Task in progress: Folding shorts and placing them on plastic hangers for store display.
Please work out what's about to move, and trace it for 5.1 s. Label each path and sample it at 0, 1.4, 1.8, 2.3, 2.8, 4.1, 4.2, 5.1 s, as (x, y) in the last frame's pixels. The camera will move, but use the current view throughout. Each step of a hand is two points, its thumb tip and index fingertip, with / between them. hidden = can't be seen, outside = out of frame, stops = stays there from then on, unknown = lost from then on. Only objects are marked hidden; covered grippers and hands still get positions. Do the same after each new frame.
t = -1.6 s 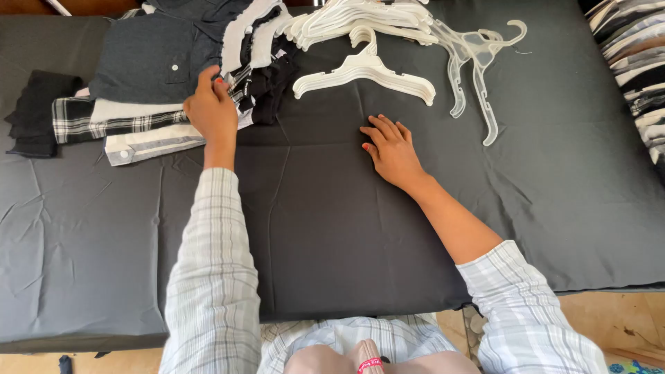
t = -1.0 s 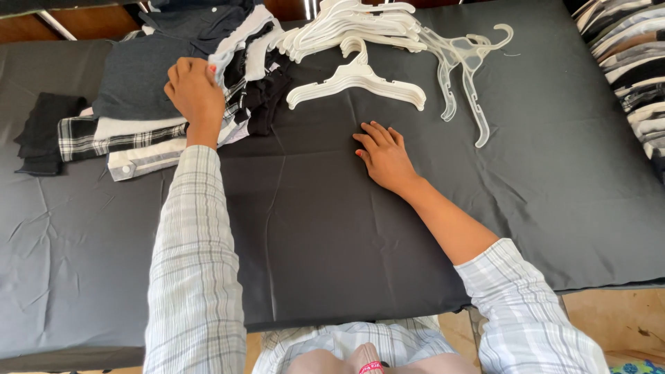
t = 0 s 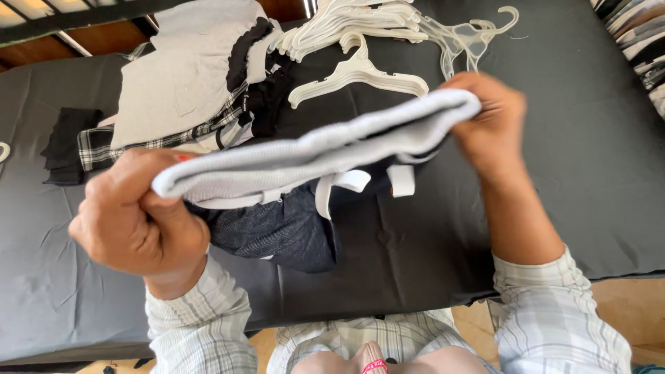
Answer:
dark denim shorts with white waistband: (296, 203) (366, 167) stops
left hand: (158, 195)/(184, 161) (359, 193)/(361, 161) (321, 201)/(326, 173) (366, 249)/(375, 218) (330, 223)/(319, 190) (363, 138)/(357, 113) (363, 138)/(357, 113) (323, 165)/(321, 134)
right hand: (446, 110)/(440, 99) (362, 167)/(369, 136) (424, 205)/(423, 171) (397, 227)/(390, 191) (430, 201)/(450, 170) (379, 118)/(406, 99) (376, 121)/(396, 102) (477, 189)/(507, 165)

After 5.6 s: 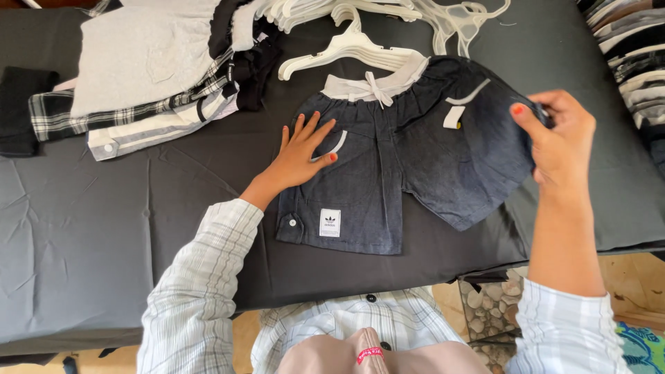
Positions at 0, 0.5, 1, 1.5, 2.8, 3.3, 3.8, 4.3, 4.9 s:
dark denim shorts with white waistband: (397, 151) (349, 164) (345, 172) (345, 172) (345, 172) (345, 172) (345, 172) (345, 166) (435, 93)
left hand: (336, 154)/(333, 120) (285, 117)/(303, 114) (299, 156)/(310, 141) (337, 162)/(336, 129) (352, 149)/(344, 111) (351, 147)/(346, 117) (372, 122)/(397, 123) (358, 103)/(369, 105) (308, 49)/(341, 33)
right hand: (512, 105)/(528, 102) (303, 219)/(297, 181) (341, 151)/(350, 117) (333, 147)/(337, 114) (349, 142)/(362, 101) (360, 196)/(365, 157) (387, 214)/(411, 206) (384, 221)/(411, 196) (436, 192)/(432, 182)

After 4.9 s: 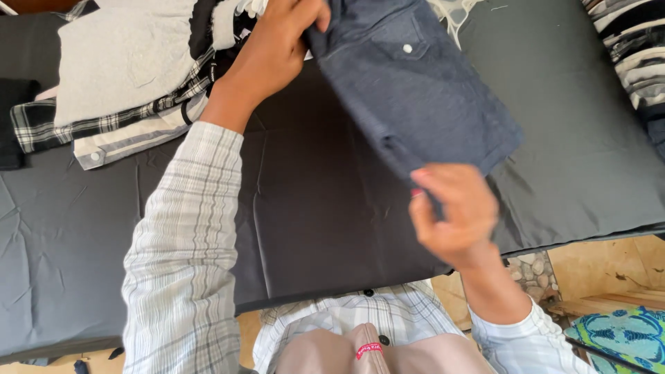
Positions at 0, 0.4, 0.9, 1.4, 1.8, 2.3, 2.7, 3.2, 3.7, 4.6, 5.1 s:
dark denim shorts with white waistband: (416, 88) (348, 157) (348, 157) (348, 157) (348, 157) (348, 157) (348, 157) (348, 157) (360, 153) (352, 158) (352, 158)
left hand: (285, 49)/(317, 31) (317, 125)/(318, 85) (341, 133)/(337, 103) (354, 202)/(337, 155) (352, 221)/(332, 159) (341, 193)/(334, 173) (351, 141)/(342, 107) (364, 192)/(356, 152) (350, 170)/(341, 135) (229, 170)/(221, 143) (351, 208)/(350, 165)
right hand: (423, 188)/(418, 178) (361, 185)/(356, 146) (346, 124)/(356, 96) (342, 137)/(353, 102) (352, 214)/(340, 180) (383, 159)/(397, 151) (350, 128)/(357, 99) (379, 115)/(388, 95) (388, 114)/(386, 113) (400, 160)/(400, 125) (355, 190)/(347, 159)

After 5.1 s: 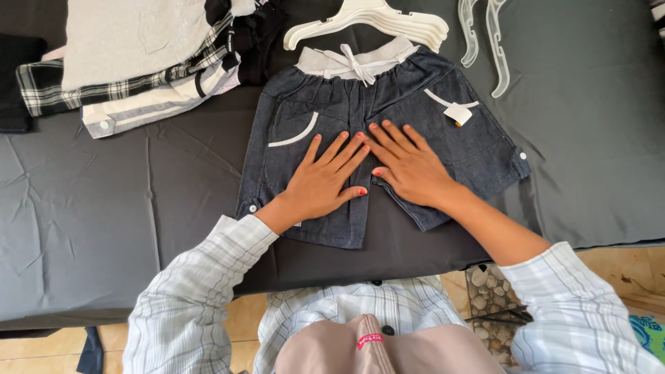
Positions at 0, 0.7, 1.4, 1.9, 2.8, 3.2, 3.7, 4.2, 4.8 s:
translucent plastic hanger: (495, 5) (495, 5) (495, 5) (495, 5) (495, 5) (495, 5) (495, 5) (495, 5) outside
left hand: (366, 191)/(369, 146) (357, 212)/(352, 166) (372, 131)/(371, 86) (354, 121)/(354, 87) (314, 64)/(307, 40) (314, 69)/(309, 57) (310, 72)/(313, 61) (309, 76)/(310, 67) (306, 76)/(308, 66)
right hand: (372, 173)/(365, 139) (389, 191)/(382, 153) (365, 120)/(374, 80) (385, 96)/(408, 69) (348, 148)/(346, 98) (365, 121)/(368, 84) (382, 101)/(396, 76) (423, 65)/(421, 65) (480, 46)/(516, 26)

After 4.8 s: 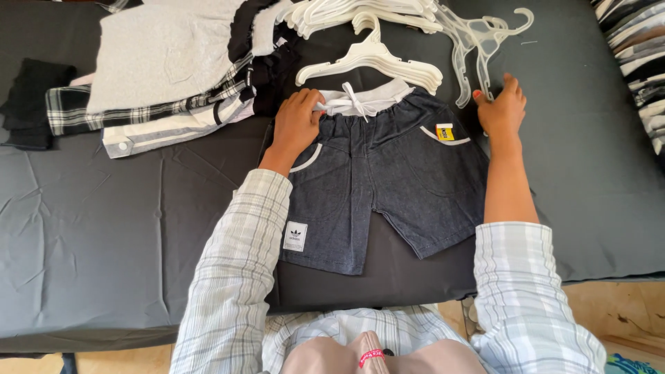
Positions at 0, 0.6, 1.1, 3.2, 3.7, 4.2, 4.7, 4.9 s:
translucent plastic hanger: (489, 42) (527, 36) (599, 75) hidden hidden (598, 46) (555, 45) (494, 62)
left hand: (319, 113)/(321, 105) (319, 113)/(321, 104) (318, 114)/(321, 105) (332, 116)/(337, 107) (348, 113)/(361, 122) (341, 117)/(365, 133) (344, 112)/(368, 131) (344, 114)/(369, 128)
right hand: (475, 94)/(506, 79) (518, 93)/(522, 88) (544, 106)/(557, 99) unknown

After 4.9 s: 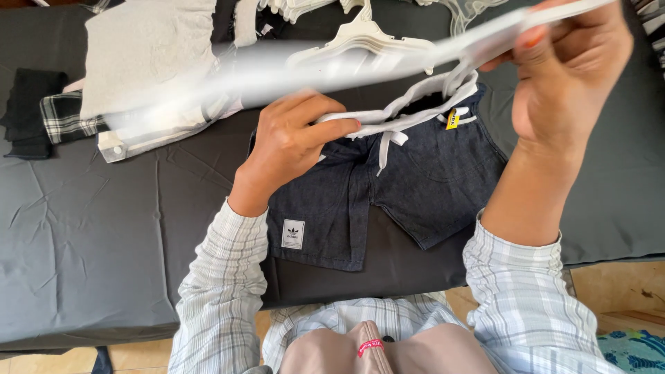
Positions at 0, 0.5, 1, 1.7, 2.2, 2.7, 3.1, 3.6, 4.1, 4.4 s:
dark denim shorts with white waistband: (376, 177) (375, 183) (375, 184) (375, 189) (371, 190) (363, 191) (368, 168) (360, 181) (373, 158) (381, 156)
translucent plastic hanger: (483, 42) (451, 60) (470, 37) (430, 48) (412, 57) (409, 55) (454, 41) (431, 59) (498, 26) (487, 35)
left hand: (329, 109)/(357, 122) (336, 117)/(354, 124) (320, 100)/(344, 112) (309, 100)/(335, 114) (299, 99)/(329, 113) (276, 97)/(310, 110) (295, 88)/(302, 91) (282, 90)/(285, 99) (252, 88)/(258, 96) (248, 85)/(248, 99)
right hand: (523, 25)/(536, 21) (482, 43)/(493, 24) (505, 26)/(519, 21) (453, 44)/(469, 30) (431, 47)/(441, 34) (432, 46)/(446, 34) (493, 23)/(510, 24) (443, 51)/(465, 34) (514, 25)/(547, 18) (528, 40)/(535, 28)

